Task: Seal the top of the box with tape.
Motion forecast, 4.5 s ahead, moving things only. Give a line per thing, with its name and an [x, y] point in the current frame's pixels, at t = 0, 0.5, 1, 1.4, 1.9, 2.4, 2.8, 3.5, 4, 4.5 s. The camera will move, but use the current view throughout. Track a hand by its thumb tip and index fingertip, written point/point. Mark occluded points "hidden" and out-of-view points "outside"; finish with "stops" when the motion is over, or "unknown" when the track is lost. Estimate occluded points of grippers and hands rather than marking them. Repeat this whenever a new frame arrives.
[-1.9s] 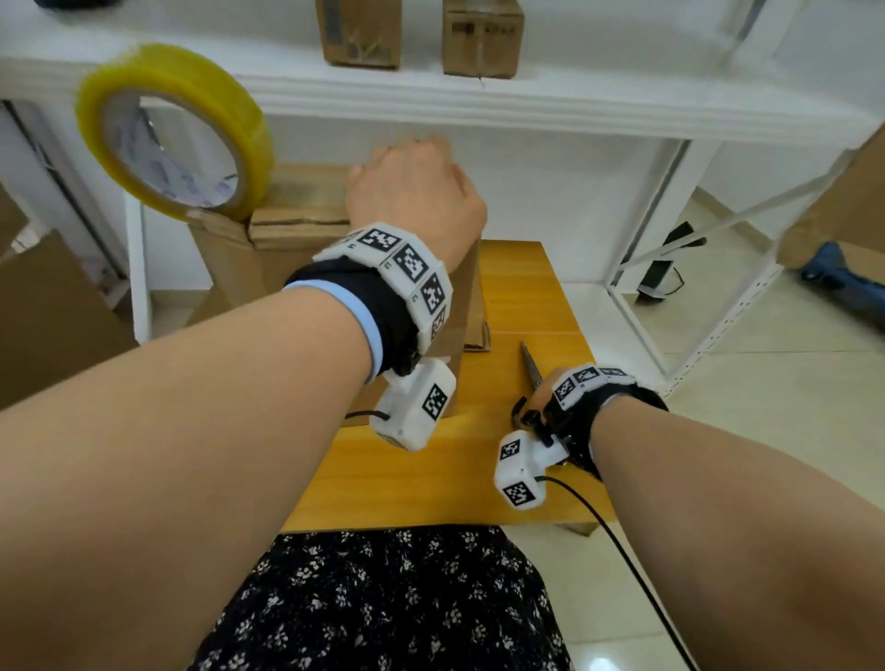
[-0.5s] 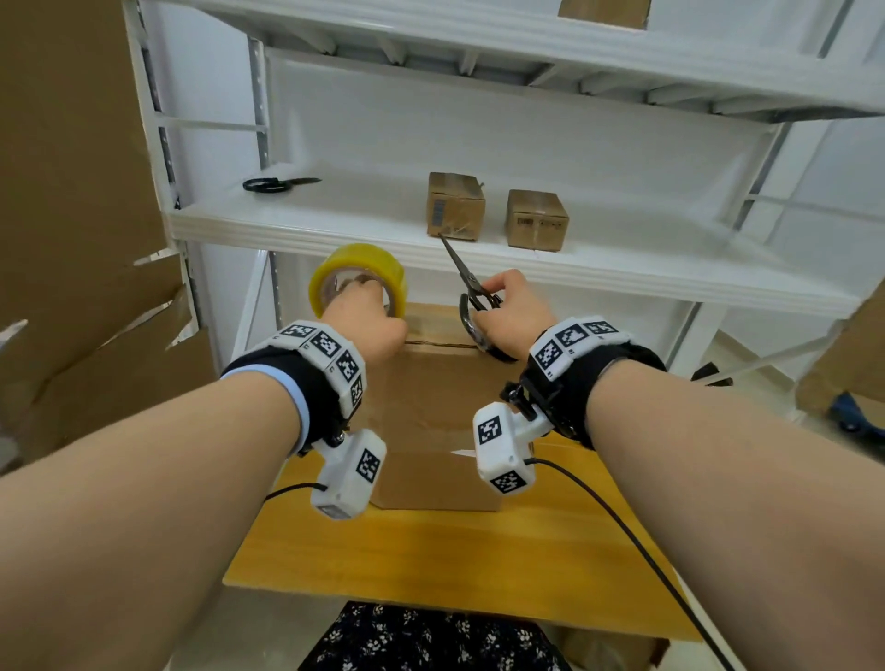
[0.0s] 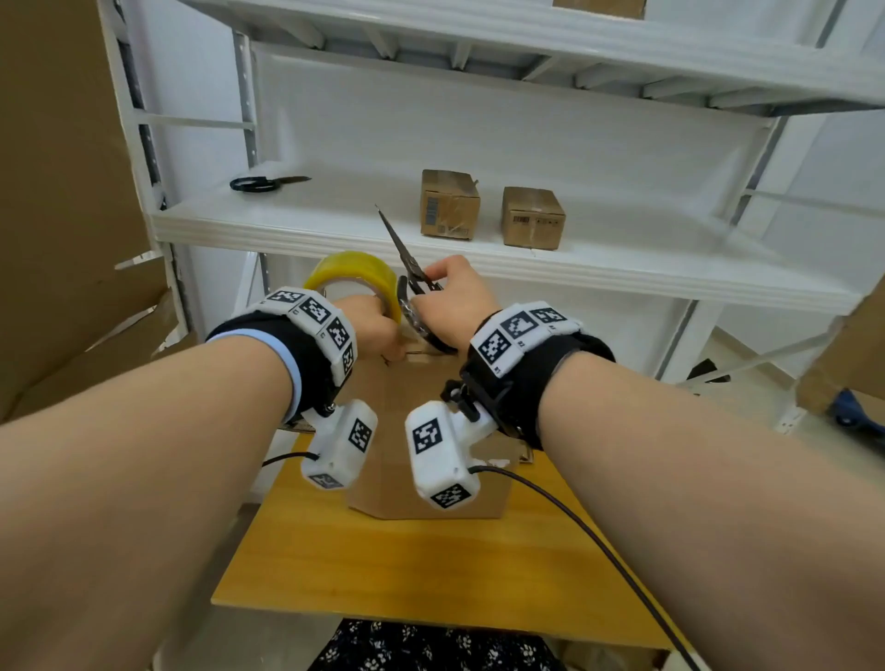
yellow tape roll: [351, 285] [348, 295] [337, 307] [343, 310] stops
large black-handled scissors: [416, 274] [428, 293] [414, 297] [450, 320] [465, 416] [438, 389] [416, 385] [405, 378] [463, 306] [388, 308]
left hand: [401, 353]/[390, 346] [406, 342]/[392, 340] [393, 350]/[381, 355] [398, 341]/[387, 343] [393, 339]/[383, 341] [391, 341]/[386, 341] [389, 340]/[381, 339] [377, 345]/[378, 344] [398, 340]/[379, 340] [402, 345]/[390, 346]
right hand: [413, 297]/[422, 275] [419, 319]/[435, 292] [420, 330]/[433, 297] [405, 290]/[436, 327] [460, 273]/[442, 404] [429, 270]/[413, 393] [424, 267]/[403, 381] [404, 269]/[390, 375] [456, 322]/[457, 311] [408, 326]/[405, 312]

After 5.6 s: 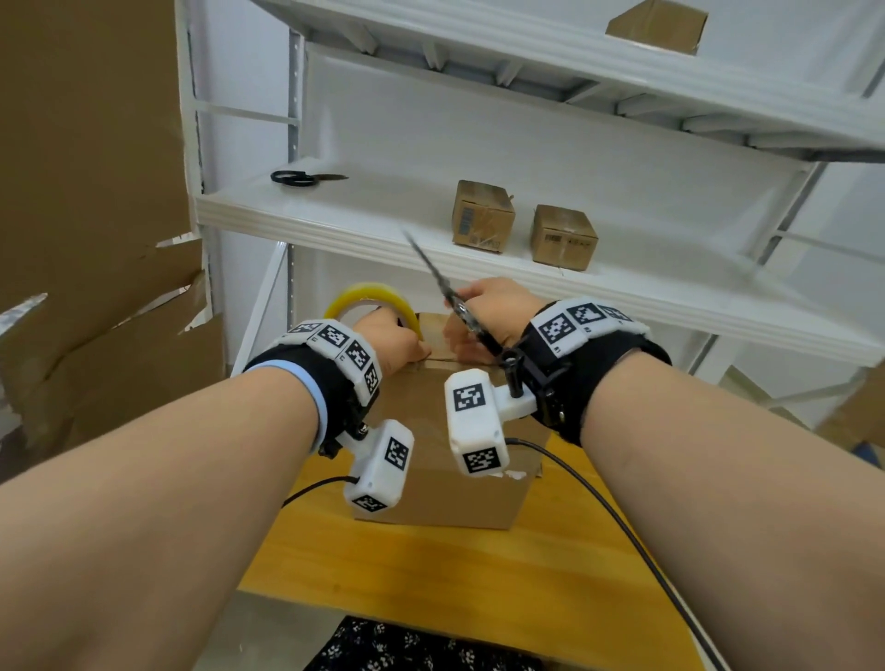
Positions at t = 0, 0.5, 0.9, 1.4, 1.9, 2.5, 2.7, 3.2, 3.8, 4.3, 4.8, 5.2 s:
yellow tape roll: [373, 311] [391, 245] [602, 312] [641, 353] [645, 345] [578, 275] [555, 279] [558, 269] [589, 324] [561, 276] [530, 280] [532, 273]
large black-handled scissors: [458, 303] [624, 321] [624, 416] [625, 518] [624, 520] [623, 546] stops
left hand: [429, 344]/[413, 348] [455, 277]/[432, 288] [654, 367]/[626, 365] [694, 403]/[661, 397] [704, 390]/[674, 380] [622, 302]/[635, 291] [592, 281]/[611, 272] [580, 291]/[590, 271] [547, 308]/[573, 299] [565, 286]/[566, 275] [538, 285]/[536, 277] [533, 309]/[524, 285]
right hand: [451, 339]/[441, 323] [603, 336]/[648, 341] unknown

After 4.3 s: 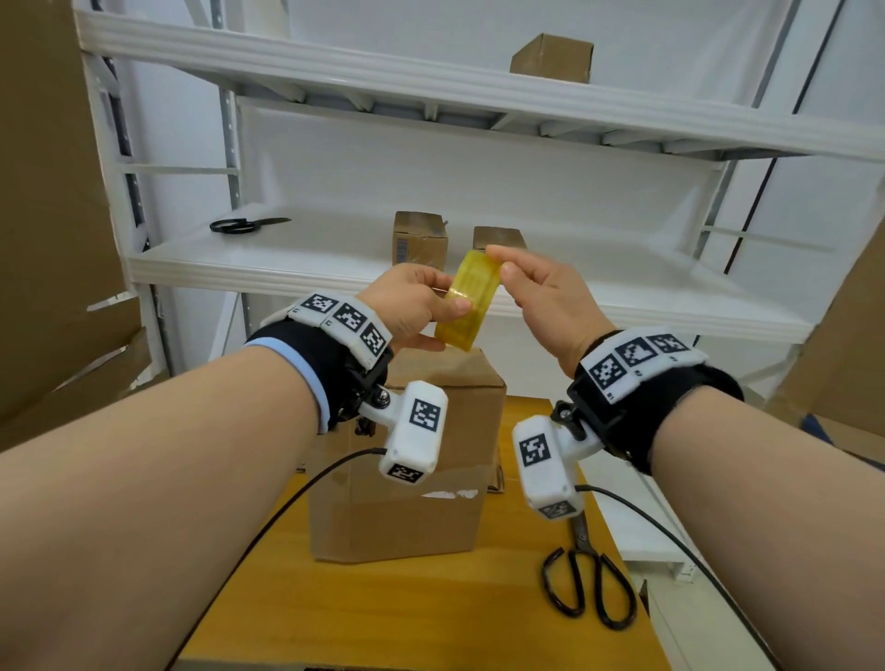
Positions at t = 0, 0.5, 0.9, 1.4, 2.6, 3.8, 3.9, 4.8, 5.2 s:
yellow tape roll: [467, 299] [437, 306] [441, 299] [437, 300] [448, 285] [489, 274] [489, 271] [490, 263] [484, 262]
left hand: [470, 308]/[472, 298] [446, 310]/[444, 303] [446, 333]/[435, 311] [445, 331]/[432, 310] [458, 331]/[442, 309] [500, 318]/[487, 298] [500, 315]/[489, 294] [504, 300]/[495, 285] [498, 289]/[486, 276]
right hand: [508, 262]/[490, 245] [459, 285]/[444, 275] [462, 287]/[455, 296] [458, 300]/[452, 297] [464, 295]/[455, 288] [518, 288]/[497, 267] [518, 288]/[497, 263] [516, 272]/[501, 258] [510, 263]/[498, 239]

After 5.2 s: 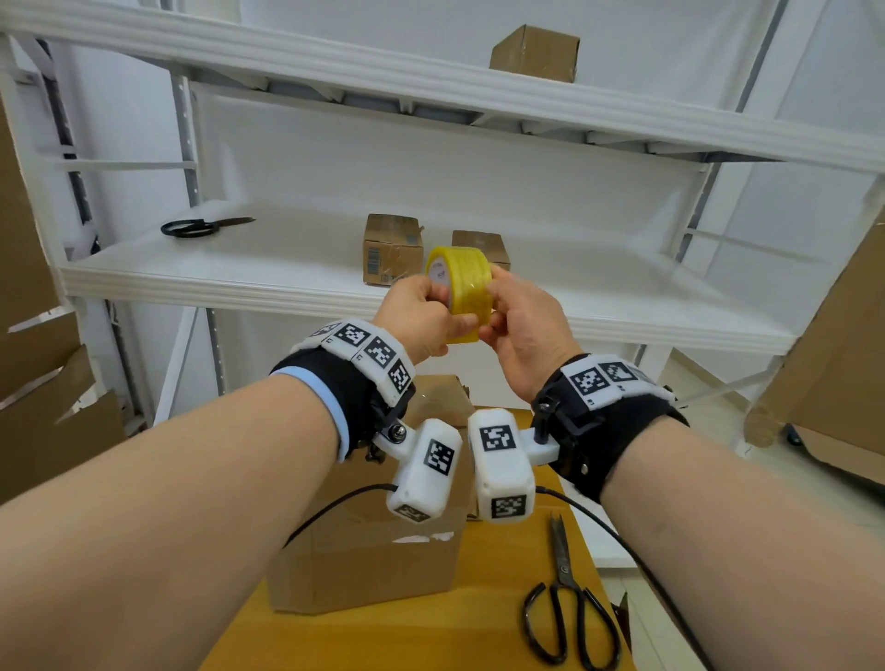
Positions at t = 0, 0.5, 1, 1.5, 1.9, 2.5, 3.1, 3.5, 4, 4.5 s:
yellow tape roll: [459, 291] [448, 288] [452, 298] [442, 288] [442, 301] [443, 308] [441, 313] [436, 305] [434, 296] [452, 315]
left hand: [475, 322]/[462, 307] [463, 306]/[446, 295] [465, 313]/[448, 304] [465, 306]/[443, 297] [463, 323]/[438, 310] [457, 323]/[436, 315] [458, 328]/[432, 321] [450, 328]/[438, 318] [451, 313]/[428, 306] [465, 328]/[448, 318]
right hand: [488, 293]/[475, 265] [476, 264]/[475, 269] [487, 278]/[488, 274] [477, 275]/[470, 267] [478, 281]/[483, 285] [476, 296]/[478, 286] [469, 287]/[468, 258] [459, 300]/[460, 279] [453, 283]/[462, 300] [503, 294]/[518, 308]

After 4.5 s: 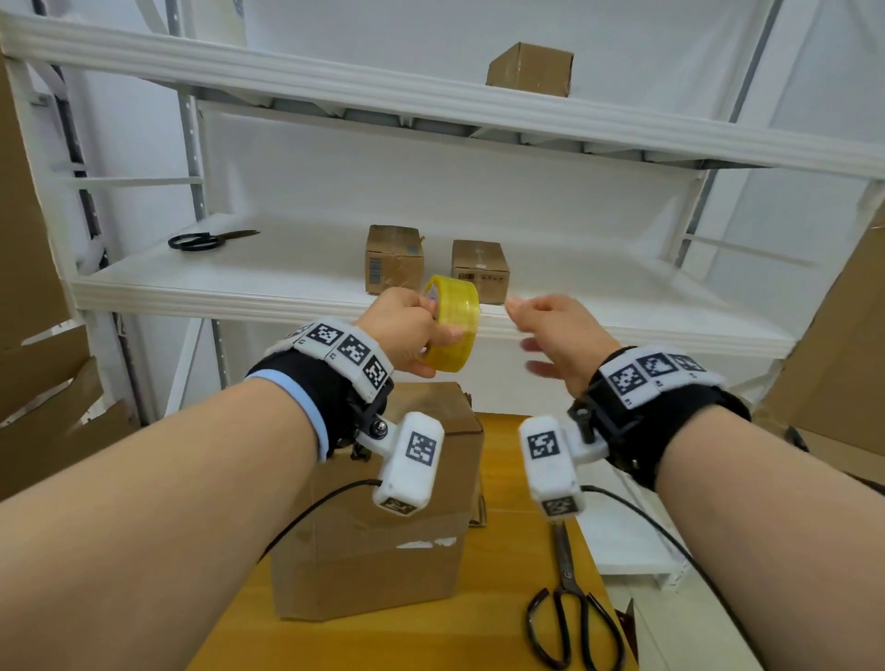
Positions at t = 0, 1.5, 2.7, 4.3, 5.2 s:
yellow tape roll: [451, 322] [541, 578] stops
large brown cardboard box: [371, 512] [371, 512] [359, 500] [396, 521] [351, 541]
left hand: [463, 335]/[447, 326] [370, 385]/[377, 394] [345, 399]/[299, 403] [412, 434]/[415, 443] unknown
right hand: [500, 301]/[515, 315] [398, 377]/[383, 369] [431, 390]/[441, 358] [424, 411]/[440, 432] [406, 501]/[454, 502]

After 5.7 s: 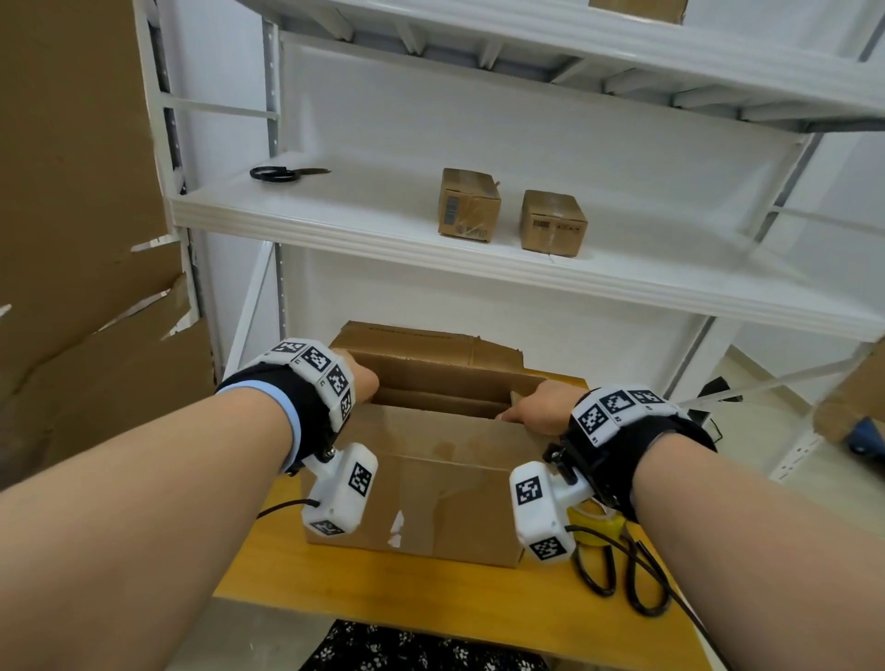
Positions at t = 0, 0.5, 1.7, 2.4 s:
large brown cardboard box: [434, 445] [434, 440] [458, 439] [787, 385]
right hand: [506, 415]/[523, 417] [520, 405]/[537, 393] [589, 445]/[594, 445] outside

